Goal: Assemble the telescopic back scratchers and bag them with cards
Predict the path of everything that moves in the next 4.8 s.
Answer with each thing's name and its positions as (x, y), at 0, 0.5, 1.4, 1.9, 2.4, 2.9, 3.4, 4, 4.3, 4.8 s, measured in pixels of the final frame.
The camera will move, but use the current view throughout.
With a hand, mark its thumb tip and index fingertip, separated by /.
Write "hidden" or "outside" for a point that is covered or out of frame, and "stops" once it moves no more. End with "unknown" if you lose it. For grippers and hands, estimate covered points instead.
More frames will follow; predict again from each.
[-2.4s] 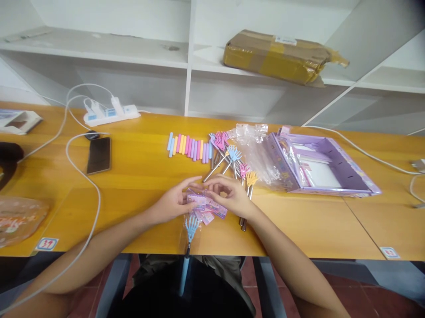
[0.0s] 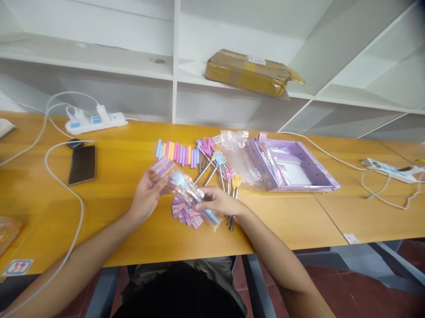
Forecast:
bagged blue back scratcher with card: (188, 191) (232, 180) (279, 169) stops
light blue handle grip: (159, 148) (159, 148) (159, 148) (159, 147) (148, 156) (175, 183) (177, 185) (176, 187) (174, 183) (166, 186)
telescopic rod with blue claw: (221, 175) (221, 175) (221, 175) (222, 177) (233, 161) (216, 176) (215, 179) (215, 180) (214, 175) (199, 179)
left hand: (168, 178)/(163, 172) (166, 180)/(169, 180) (152, 167)/(155, 158) (156, 153)/(159, 150) (148, 158)/(151, 158) (170, 185)/(175, 182) (172, 190)/(178, 185) (169, 190)/(180, 184) (168, 185)/(175, 181) (169, 187)/(170, 184)

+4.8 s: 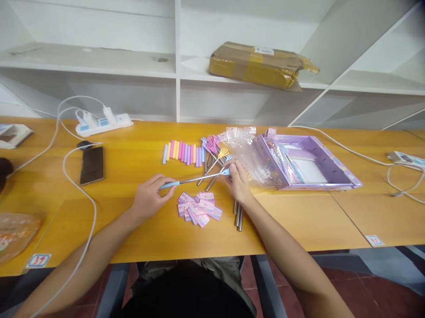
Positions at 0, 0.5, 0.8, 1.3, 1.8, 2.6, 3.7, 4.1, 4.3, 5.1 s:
light blue handle grip: (170, 185) (172, 189) (173, 192) (175, 188) (164, 207) (120, 233) (176, 216) (173, 214) (156, 206) (123, 227)
telescopic rod with blue claw: (204, 178) (200, 182) (198, 187) (198, 183) (194, 201) (224, 222) (195, 213) (195, 211) (201, 204) (221, 220)
left hand: (174, 186)/(175, 183) (176, 190)/(177, 187) (179, 193)/(178, 190) (177, 189)/(179, 187) (160, 209)/(165, 205) (119, 232)/(124, 230) (167, 215)/(171, 219) (163, 213)/(168, 218) (148, 208)/(153, 211) (116, 225)/(122, 225)
right hand: (231, 164)/(224, 169) (217, 173)/(215, 176) (208, 182)/(204, 183) (208, 184)/(205, 178) (232, 204)/(218, 200) (315, 220)/(311, 207) (209, 217)/(207, 207) (219, 216)/(212, 209) (250, 209)/(239, 198) (308, 219)/(304, 213)

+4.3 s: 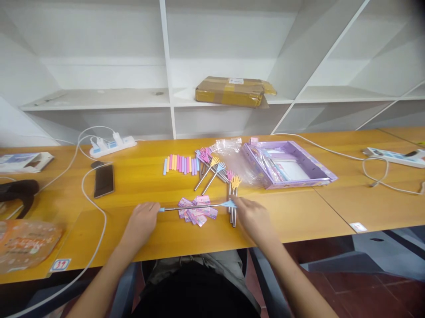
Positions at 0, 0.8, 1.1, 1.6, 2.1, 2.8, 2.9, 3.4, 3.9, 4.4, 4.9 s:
light blue handle grip: (161, 209) (134, 229) (137, 225) (183, 220) (183, 221) (116, 225) (115, 229) (130, 229) (140, 219) (179, 185) (169, 181)
telescopic rod with blue claw: (199, 207) (218, 220) (216, 215) (197, 215) (199, 216) (211, 210) (219, 214) (226, 215) (222, 203) (194, 179) (180, 169)
left hand: (153, 212)/(158, 215) (127, 228)/(132, 229) (129, 225)/(135, 226) (176, 222)/(179, 223) (177, 222)/(180, 223) (108, 223)/(109, 230) (105, 226)/(107, 233) (122, 227)/(124, 234) (134, 220)/(138, 223) (175, 189)/(177, 193) (169, 183)/(172, 180)
right hand: (240, 207)/(231, 198) (295, 213)/(292, 209) (291, 207)/(288, 202) (218, 214)/(215, 213) (216, 215)/(211, 208) (298, 200)/(292, 191) (311, 202)/(305, 193) (310, 205)/(309, 209) (296, 191)/(297, 190) (211, 180)/(210, 180) (234, 162)/(235, 163)

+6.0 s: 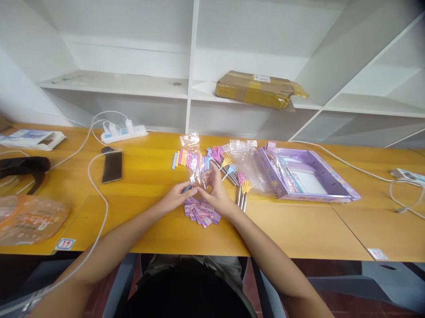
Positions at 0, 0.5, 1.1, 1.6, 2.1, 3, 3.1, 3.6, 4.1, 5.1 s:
light blue handle grip: (187, 188) (190, 190) (219, 196) hidden hidden (197, 180) (197, 180) (192, 178) (190, 181) (187, 182)
telescopic rod with blue claw: (199, 172) (202, 173) (214, 166) (212, 170) (199, 181) (180, 171) (178, 170) (167, 166) (165, 167) (174, 161)
clear plastic bag: (195, 163) (195, 171) (162, 156) (155, 163) (151, 161) (153, 159) (153, 158) (153, 161) (166, 167) (176, 163)
left hand: (198, 190)/(200, 189) (201, 197)/(199, 200) (174, 166)/(172, 171) (181, 171)/(179, 175) (175, 167)/(174, 171) (171, 164)/(171, 167) (172, 164)/(172, 167) (178, 169)/(177, 171) (185, 175)/(185, 177) (195, 188)/(195, 188)
right hand: (195, 187)/(209, 161) (198, 182)/(196, 179) (207, 180)/(204, 175) (212, 178)/(209, 188) (203, 187)/(203, 194) (204, 184)/(205, 190) (204, 183)/(205, 190) (203, 183)/(201, 187) (199, 188)/(202, 192) (199, 194)/(196, 194)

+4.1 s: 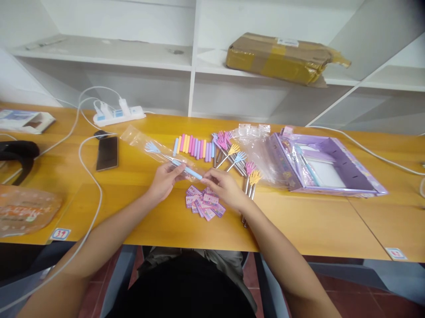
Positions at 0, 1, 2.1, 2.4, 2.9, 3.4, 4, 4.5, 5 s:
light blue handle grip: (191, 171) (188, 172) (191, 175) (191, 175) (195, 179) (200, 184) (200, 208) (188, 236) (188, 245)
telescopic rod with blue claw: (163, 155) (173, 148) (175, 150) (174, 150) (179, 148) (185, 151) (210, 173) (191, 200) (192, 207)
clear plastic bag: (163, 155) (175, 150) (175, 151) (172, 149) (178, 150) (187, 156) (208, 181) (189, 217) (189, 226)
left hand: (185, 165)/(185, 167) (197, 179)/(197, 178) (202, 191)/(203, 191) (200, 190)/(200, 192) (200, 186)/(197, 195) (202, 190)/(198, 200) (202, 204)/(193, 207) (194, 174)/(193, 175) (193, 176)/(193, 172)
right hand: (201, 179)/(205, 184) (201, 186)/(198, 186) (198, 184)/(206, 192) (197, 183)/(200, 193) (201, 180)/(200, 194) (211, 171)/(209, 185) (208, 170)/(211, 176) (197, 196)/(202, 200) (215, 197)/(219, 190)

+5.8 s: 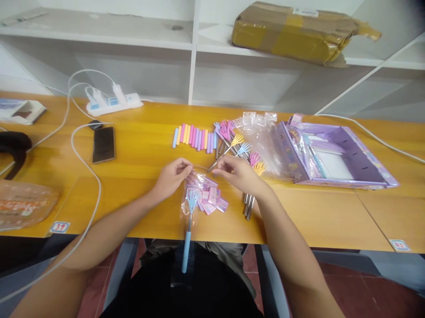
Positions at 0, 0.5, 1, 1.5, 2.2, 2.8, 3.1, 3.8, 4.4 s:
pink label card: hidden (215, 193) (210, 170) (202, 167) (198, 179) (196, 184) (196, 183) (200, 177) (200, 177)
left hand: (193, 167)/(191, 170) (193, 166)/(190, 169) (196, 168)/(193, 170) (196, 168)/(195, 169) (195, 167)/(193, 172) (194, 167)/(192, 172) (195, 166)/(192, 171) (204, 187)/(201, 178) (204, 186)/(200, 180)
right hand: (211, 172)/(220, 173) (210, 199)/(216, 189) (212, 174)/(213, 169) (205, 170)/(211, 168) (202, 179)/(201, 175) (203, 181)/(197, 178) (205, 178)/(199, 173) (207, 172)/(204, 174) (205, 177)/(202, 179)

